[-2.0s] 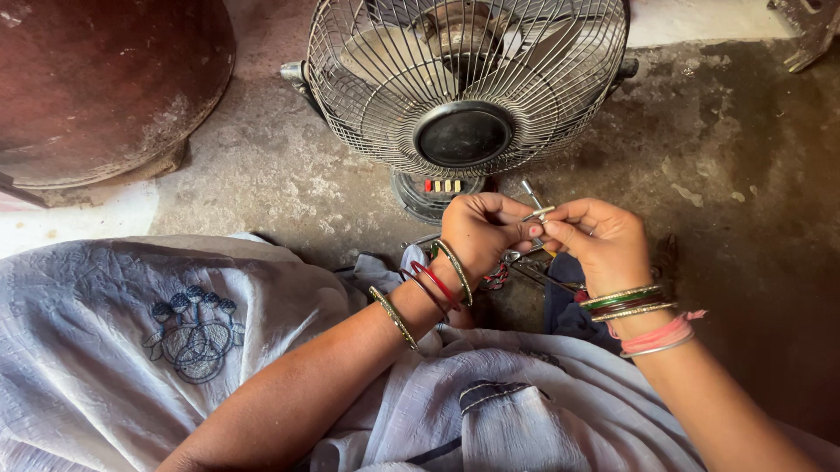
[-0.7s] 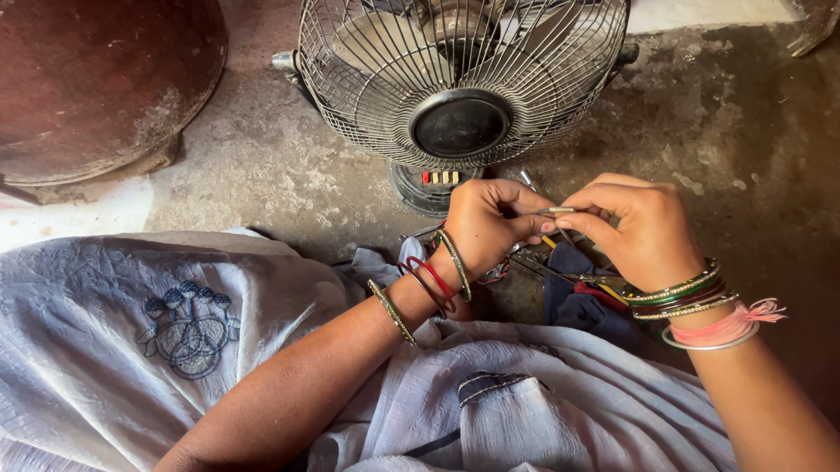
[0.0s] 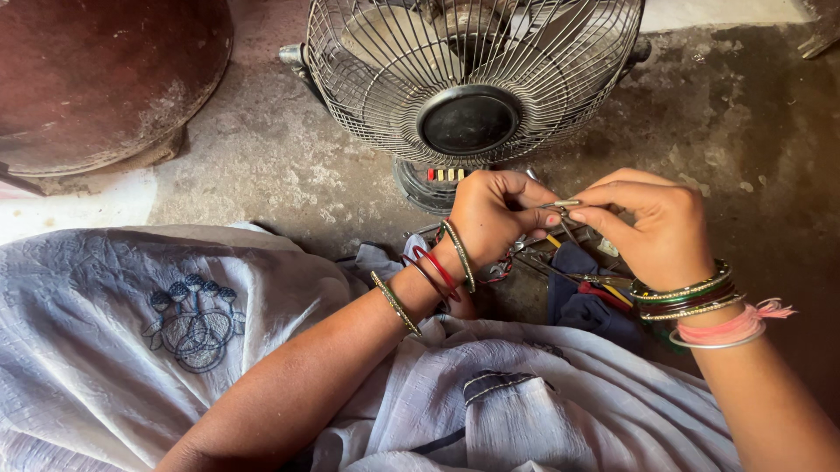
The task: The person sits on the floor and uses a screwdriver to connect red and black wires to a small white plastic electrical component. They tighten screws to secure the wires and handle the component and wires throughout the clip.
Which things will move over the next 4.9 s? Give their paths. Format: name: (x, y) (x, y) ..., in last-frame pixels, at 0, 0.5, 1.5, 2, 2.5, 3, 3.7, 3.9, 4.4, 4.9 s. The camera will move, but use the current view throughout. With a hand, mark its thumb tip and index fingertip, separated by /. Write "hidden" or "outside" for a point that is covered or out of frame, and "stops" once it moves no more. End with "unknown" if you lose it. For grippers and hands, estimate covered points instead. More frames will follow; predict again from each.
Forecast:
small metal plug pin: (567, 203) (567, 206) (567, 202) (565, 207) (560, 197) (554, 200) (543, 192) (542, 197) (537, 195) (543, 207)
red and black wires: (501, 266) (500, 271) (497, 267) (498, 266) (495, 263) (494, 264) (498, 256) (496, 256) (503, 244) (502, 249)
left hand: (556, 216)/(557, 209) (557, 219)/(561, 212) (555, 217)/(557, 207) (550, 219)/(553, 209) (548, 218)/(550, 208) (541, 222)/(543, 205) (535, 201)/(536, 206) (533, 201)/(535, 209) (521, 200)/(530, 202) (533, 215)/(538, 217)
right hand: (577, 211)/(578, 199) (569, 219)/(574, 210) (571, 214)/(570, 205) (562, 215)/(568, 209) (558, 210)/(561, 207) (553, 218)/(552, 211) (582, 193)/(578, 192) (579, 194)/(576, 189) (558, 205)/(555, 194) (555, 200)/(550, 196)

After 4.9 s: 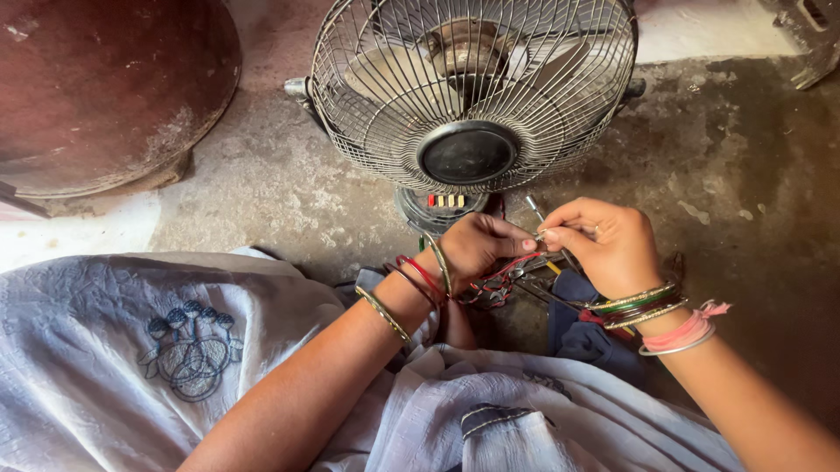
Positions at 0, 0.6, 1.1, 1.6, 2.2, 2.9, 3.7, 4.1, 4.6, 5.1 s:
left hand: (530, 246)/(535, 248) (522, 251)/(524, 249) (526, 234)/(531, 233) stops

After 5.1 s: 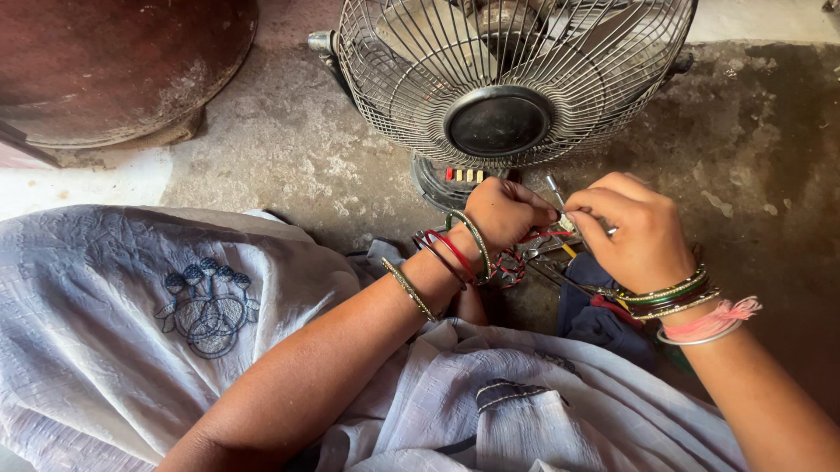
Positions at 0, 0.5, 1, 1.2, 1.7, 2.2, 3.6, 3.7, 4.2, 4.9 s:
translucent yellowish screwdriver: (598, 291) (598, 291) (598, 291) (598, 291) hidden hidden (656, 211) (658, 208) (647, 211) (620, 211)
left hand: (548, 218)/(551, 216) (551, 222)/(552, 218) (550, 220)/(552, 217) (554, 222)/(557, 220) (555, 226)/(554, 220) (532, 201)/(538, 198) (549, 191)/(544, 197) (552, 190)/(547, 197) (557, 197)/(555, 198) (553, 202)/(552, 206)
right hand: (572, 209)/(575, 203) (569, 221)/(573, 218) (570, 217)/(572, 206) (571, 216)/(572, 210) (574, 221)/(571, 222) (583, 273)/(587, 271) (649, 217)/(645, 194) (648, 212)/(647, 191) (648, 219)/(645, 198) (640, 227)/(636, 216)

